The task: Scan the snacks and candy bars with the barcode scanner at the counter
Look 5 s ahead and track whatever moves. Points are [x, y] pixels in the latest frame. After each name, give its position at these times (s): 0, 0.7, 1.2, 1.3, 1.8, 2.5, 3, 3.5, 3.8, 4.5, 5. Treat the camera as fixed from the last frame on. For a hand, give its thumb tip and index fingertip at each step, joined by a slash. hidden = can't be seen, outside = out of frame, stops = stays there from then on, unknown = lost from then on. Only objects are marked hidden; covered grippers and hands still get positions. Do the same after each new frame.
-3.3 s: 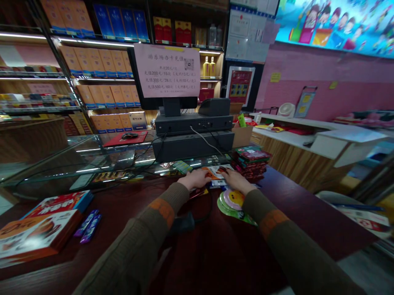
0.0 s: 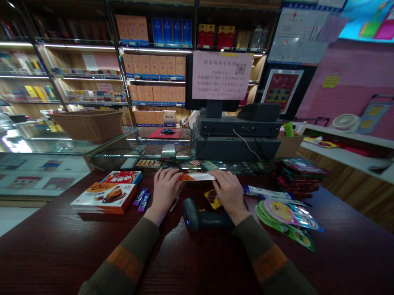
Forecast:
small orange and white Dove chocolate box: [197, 177] [193, 181] [185, 178] [183, 178] [181, 178] [184, 179] [186, 181] [186, 181] [185, 181] [186, 180] [193, 180]
black handheld barcode scanner: [202, 219] [202, 219] [202, 219] [202, 219] [200, 218] [204, 207] [204, 211] [203, 214] [201, 219] stops
left hand: [182, 181]/[184, 175] [189, 185]/[192, 179] [174, 182]/[176, 176] [172, 182]/[174, 177] [170, 182]/[172, 177] [174, 183]/[175, 176] [177, 186]/[179, 175] [177, 186]/[179, 175] [177, 186]/[178, 175] [177, 185]/[179, 176] [183, 186]/[183, 178]
right hand: [215, 179]/[208, 173] [198, 185]/[192, 180] [210, 187]/[207, 174] [210, 192]/[207, 178] [204, 234]/[201, 207] [210, 217]/[206, 201] [209, 223]/[206, 207] [208, 226]/[204, 210] [208, 230]/[203, 213] [207, 214]/[205, 200] [210, 190]/[207, 181]

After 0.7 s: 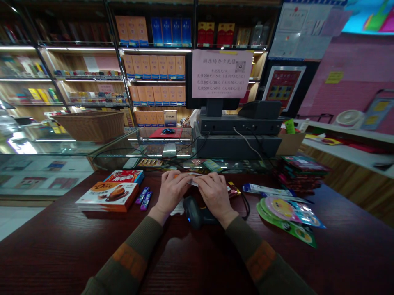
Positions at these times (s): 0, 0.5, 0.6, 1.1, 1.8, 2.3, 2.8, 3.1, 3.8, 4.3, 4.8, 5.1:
small orange and white Dove chocolate box: [194, 179] [186, 177] [184, 177] [182, 176] [186, 177] [187, 179] [187, 179] [186, 179] [187, 179] [194, 179] [200, 180] [201, 180]
black handheld barcode scanner: [199, 216] [199, 216] [199, 216] [202, 216] [205, 205] [205, 209] [204, 211] [202, 217] stops
left hand: [190, 183]/[193, 178] [175, 180]/[177, 175] [173, 181]/[175, 175] [171, 181]/[173, 176] [176, 182]/[176, 175] [178, 184]/[180, 173] [178, 184]/[180, 174] [178, 184]/[179, 174] [178, 184]/[180, 175] [184, 184]/[184, 176] [192, 185]/[192, 177] [194, 187]/[194, 179]
right hand: [199, 183]/[192, 179] [210, 185]/[208, 173] [210, 190]/[207, 176] [206, 231]/[202, 205] [211, 215]/[207, 199] [211, 220]/[207, 205] [209, 223]/[205, 207] [209, 227]/[204, 211] [208, 211]/[206, 198] [211, 188]/[208, 179] [204, 187]/[212, 174] [198, 188]/[211, 174]

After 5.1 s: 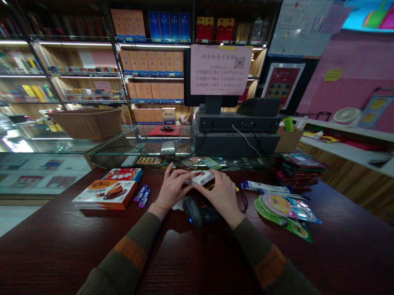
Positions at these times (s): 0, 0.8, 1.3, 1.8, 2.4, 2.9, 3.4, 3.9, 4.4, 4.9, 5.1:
small orange and white Dove chocolate box: [199, 178] [197, 178] [192, 172] [179, 170] [150, 167] [121, 179] [110, 184] [109, 187] stops
left hand: [193, 184]/[193, 177] [171, 172]/[176, 171] [172, 170]/[173, 170] [156, 173]/[159, 169] [114, 185]/[121, 168] [80, 195]/[93, 179] [65, 201]/[77, 186] [61, 205]/[74, 191] [61, 203]/[74, 192] [59, 202]/[72, 191] [57, 201]/[68, 187]
right hand: [197, 185]/[210, 172] [203, 185]/[212, 173] [203, 188]/[213, 166] [192, 187]/[199, 162] [161, 187]/[171, 158] [130, 198]/[142, 168] [116, 202]/[131, 173] [114, 205]/[132, 176] [115, 205]/[133, 177] [114, 206]/[133, 175] [121, 196]/[135, 173]

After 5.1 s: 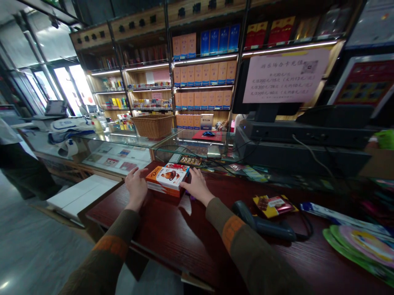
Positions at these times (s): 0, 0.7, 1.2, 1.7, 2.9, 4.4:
yellow and dark red snack packet: [275, 205] [275, 205] [275, 205] [275, 205] [273, 201] [264, 186]
left hand: [141, 178]/[146, 170] [172, 174]/[178, 168] [204, 182]/[213, 175] [231, 186]/[238, 182] [256, 200]/[254, 191] [252, 193]/[247, 176]
right hand: [180, 185]/[189, 169] [210, 181]/[212, 168] unknown

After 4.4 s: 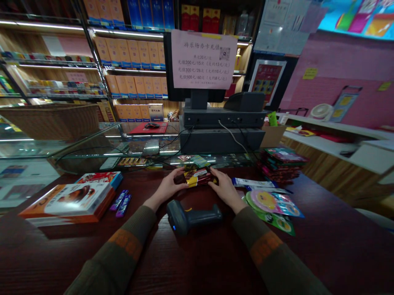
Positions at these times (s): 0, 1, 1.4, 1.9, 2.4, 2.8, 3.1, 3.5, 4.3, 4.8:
black handheld barcode scanner: [189, 218] [189, 218] [189, 218] [189, 218] [189, 218] [189, 218] [183, 220] [186, 207] [186, 204] [185, 211]
yellow and dark red snack packet: [198, 176] [199, 173] [193, 181] [184, 186] [177, 184] [159, 179] [154, 178] [152, 179] stops
left hand: [189, 186]/[185, 168] [185, 178]/[180, 164] [178, 189]/[180, 165] [171, 190]/[177, 172] [167, 188]/[172, 172] [152, 185]/[155, 168] stops
right hand: [210, 182]/[209, 168] [211, 172]/[209, 169] [204, 175]/[202, 173] [199, 178]/[197, 175] [198, 179]/[195, 170] [195, 235]/[188, 197] [197, 233]/[190, 206] [199, 214]/[191, 200] [195, 211]/[192, 200] [195, 218]/[188, 201]

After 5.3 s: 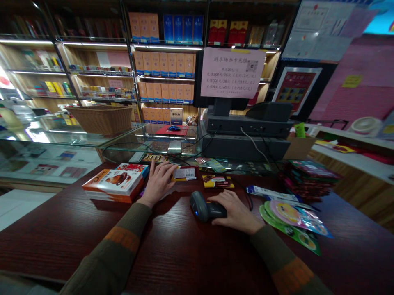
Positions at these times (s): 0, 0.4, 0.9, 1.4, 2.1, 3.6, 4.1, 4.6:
yellow and dark red snack packet: [183, 174] [186, 175] [191, 178] [193, 179] [190, 171] [133, 162] [132, 165] [132, 166]
left hand: [174, 180]/[178, 165] [176, 180]/[180, 166] [179, 180]/[185, 169] [179, 180]/[186, 170] [177, 172]/[176, 167] unknown
right hand: [212, 224]/[208, 202] [218, 182]/[214, 183] [210, 169]/[206, 179] [206, 172]/[207, 179] [198, 173]/[205, 169] [139, 169]/[145, 158] [138, 172]/[142, 161] [139, 173]/[142, 157]

